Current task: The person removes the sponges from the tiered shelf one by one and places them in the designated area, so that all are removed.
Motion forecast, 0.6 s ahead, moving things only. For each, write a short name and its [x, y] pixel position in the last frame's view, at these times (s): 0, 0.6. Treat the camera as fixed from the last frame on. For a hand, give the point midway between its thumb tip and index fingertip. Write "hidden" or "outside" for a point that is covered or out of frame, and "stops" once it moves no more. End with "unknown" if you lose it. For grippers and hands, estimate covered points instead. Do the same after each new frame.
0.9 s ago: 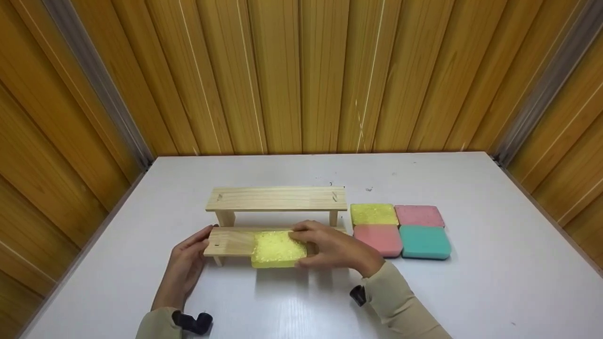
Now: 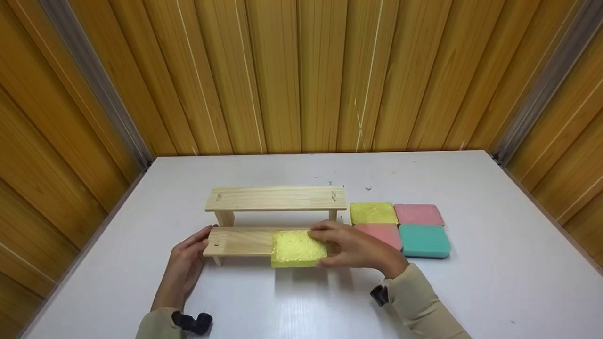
yellow sponge: [300, 248] [313, 250]
right hand: [317, 253] [331, 254]

